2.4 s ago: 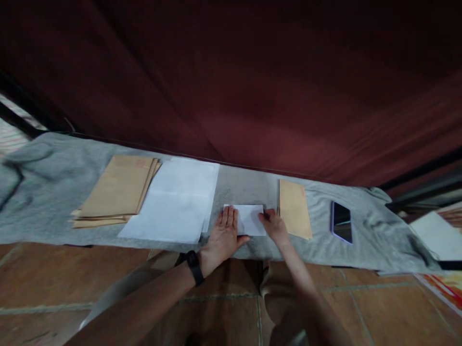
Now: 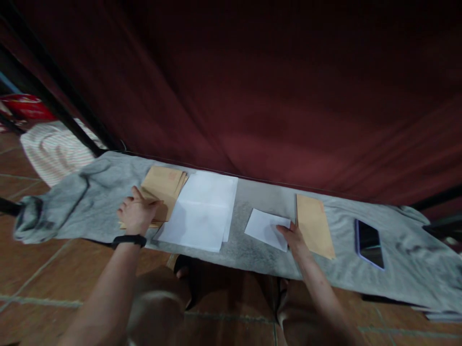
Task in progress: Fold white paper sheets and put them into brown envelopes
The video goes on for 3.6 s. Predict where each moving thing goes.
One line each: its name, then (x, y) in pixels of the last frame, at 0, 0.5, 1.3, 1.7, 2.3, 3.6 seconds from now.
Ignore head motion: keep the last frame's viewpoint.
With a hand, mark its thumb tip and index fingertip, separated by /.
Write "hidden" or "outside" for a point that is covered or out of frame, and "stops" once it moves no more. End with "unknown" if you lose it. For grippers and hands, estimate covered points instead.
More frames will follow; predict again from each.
brown envelope: (157, 191) (157, 176) (240, 200) (243, 201) (249, 202) (250, 223)
left hand: (162, 201)/(134, 192) (153, 189)/(145, 191) (242, 217)/(236, 214) (247, 221)/(243, 216) (252, 226)/(249, 223) (244, 237)/(257, 210)
right hand: (277, 226)/(277, 223) (279, 225)/(286, 212) (262, 222)/(259, 218) (265, 219)/(263, 216) (265, 222)/(264, 216) (269, 231)/(268, 225)

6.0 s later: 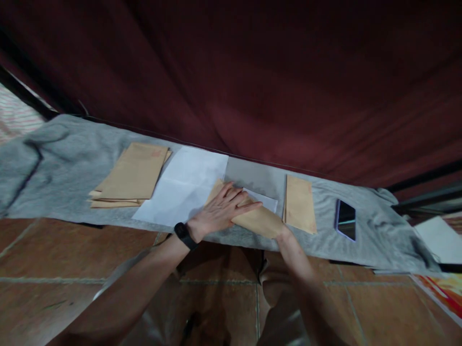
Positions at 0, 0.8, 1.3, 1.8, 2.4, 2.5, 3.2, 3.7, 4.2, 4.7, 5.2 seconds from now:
folded white paper: (261, 203) (261, 203) (264, 206) (263, 206) (290, 189) (288, 189) (274, 197) (271, 200) (271, 200) (271, 198) (277, 194)
brown envelope: (247, 211) (230, 196) (214, 187) (213, 189) (212, 188) (212, 188) (210, 189) (218, 191) (223, 195) (228, 197) (229, 195)
left hand: (234, 217)/(260, 203) (225, 208)/(241, 184) (212, 204)/(221, 174) (212, 204)/(220, 175) (212, 204)/(220, 174) (212, 204)/(220, 174) (210, 204)/(218, 175) (216, 209)/(226, 178) (222, 213)/(233, 182) (225, 215)/(236, 182) (226, 213)/(237, 181)

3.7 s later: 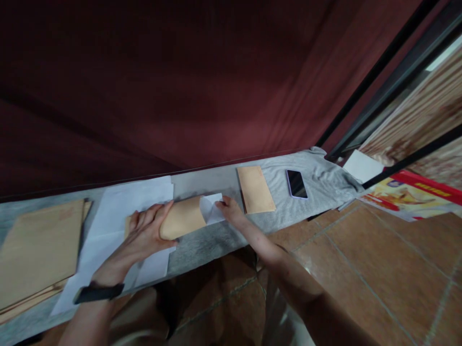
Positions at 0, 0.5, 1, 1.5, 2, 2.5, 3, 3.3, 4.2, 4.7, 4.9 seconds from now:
brown envelope: (167, 220) (175, 221) (181, 221) (181, 218) (181, 218) (189, 205) (198, 194) (201, 200) (205, 210) (207, 211) (208, 207)
left hand: (174, 239)/(172, 203) (182, 240)/(180, 204) (186, 240)/(183, 202) (187, 237)/(184, 201) (186, 236)/(184, 200) (190, 228)/(182, 197) (203, 209)/(184, 198) (204, 216)/(190, 199) (212, 198)/(214, 188) (216, 205)/(220, 194) (219, 217)/(220, 203)
right hand: (217, 205)/(218, 209) (212, 206)/(215, 215) (209, 212)/(207, 218) (214, 210)/(212, 209) unknown

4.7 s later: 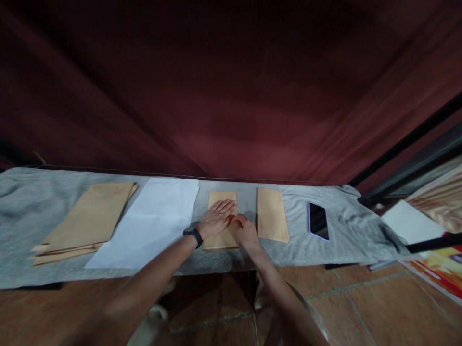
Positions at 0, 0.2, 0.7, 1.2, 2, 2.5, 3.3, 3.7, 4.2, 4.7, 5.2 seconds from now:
brown envelope: (221, 220) (223, 217) (222, 218) (222, 218) (222, 220) (221, 220) (220, 221) (220, 219) (220, 219) (233, 210) (226, 218)
left hand: (230, 218)/(236, 208) (230, 230)/(234, 217) (220, 255)/(228, 240) (216, 244)/(225, 241) (212, 267)/(217, 248) (212, 263)/(214, 245) (210, 262)/(214, 247) (210, 262)/(214, 247) (208, 244)/(207, 230) (233, 238)/(229, 224) (221, 238)/(224, 225)
right hand: (238, 223)/(229, 223) (239, 222)/(231, 221) (234, 232)/(228, 231) (233, 241)/(230, 242) (218, 266)/(222, 241) (220, 258)/(225, 240) (221, 263)/(222, 246) (226, 263)/(228, 244) (228, 261)/(232, 242) (230, 238)/(221, 239) (229, 244)/(220, 249)

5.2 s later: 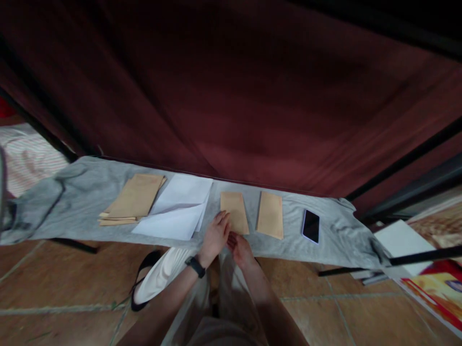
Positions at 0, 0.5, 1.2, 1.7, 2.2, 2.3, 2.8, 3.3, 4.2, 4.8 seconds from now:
left hand: (229, 227)/(232, 217) (226, 230)/(231, 222) (239, 208)/(242, 200) (242, 225)/(246, 216) (236, 251)/(241, 234) (234, 254)/(238, 236) (227, 259)/(231, 238) stops
right hand: (234, 232)/(227, 236) (238, 233)/(236, 224) (238, 234)/(239, 221) (245, 230)/(249, 220) (245, 230)/(245, 221) (241, 232)/(241, 221) (235, 246)/(237, 231) (228, 240)/(229, 227) (229, 207)/(232, 201) (234, 240)/(239, 226)

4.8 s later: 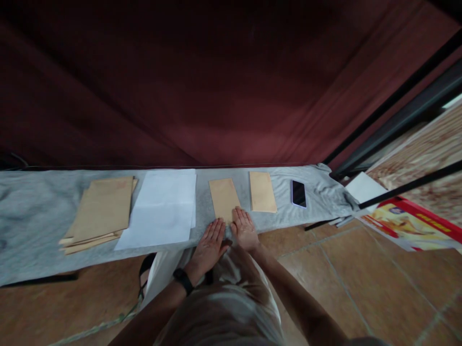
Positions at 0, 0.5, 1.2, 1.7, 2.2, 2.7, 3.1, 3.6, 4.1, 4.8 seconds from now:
brown envelope: (225, 201) (226, 199) (220, 201) (223, 200) (223, 201) (224, 199) (224, 198) (235, 193) (218, 203) (237, 195)
left hand: (227, 245)/(226, 225) (226, 232)/(226, 220) (231, 214)/(233, 217) (234, 234)/(234, 222) (227, 241)/(221, 222) (225, 238)/(221, 222) (216, 219)/(206, 208) (222, 218)/(219, 213) (229, 216)/(226, 210) (230, 218)/(227, 214)
right hand: (232, 225)/(234, 211) (244, 212)/(242, 207) (233, 218)/(235, 209) (237, 218)/(238, 210) (238, 219)/(237, 211) (228, 220)/(231, 223) (231, 219)/(233, 220) (237, 214)/(232, 215) (235, 227)/(238, 210) (245, 219)/(249, 220)

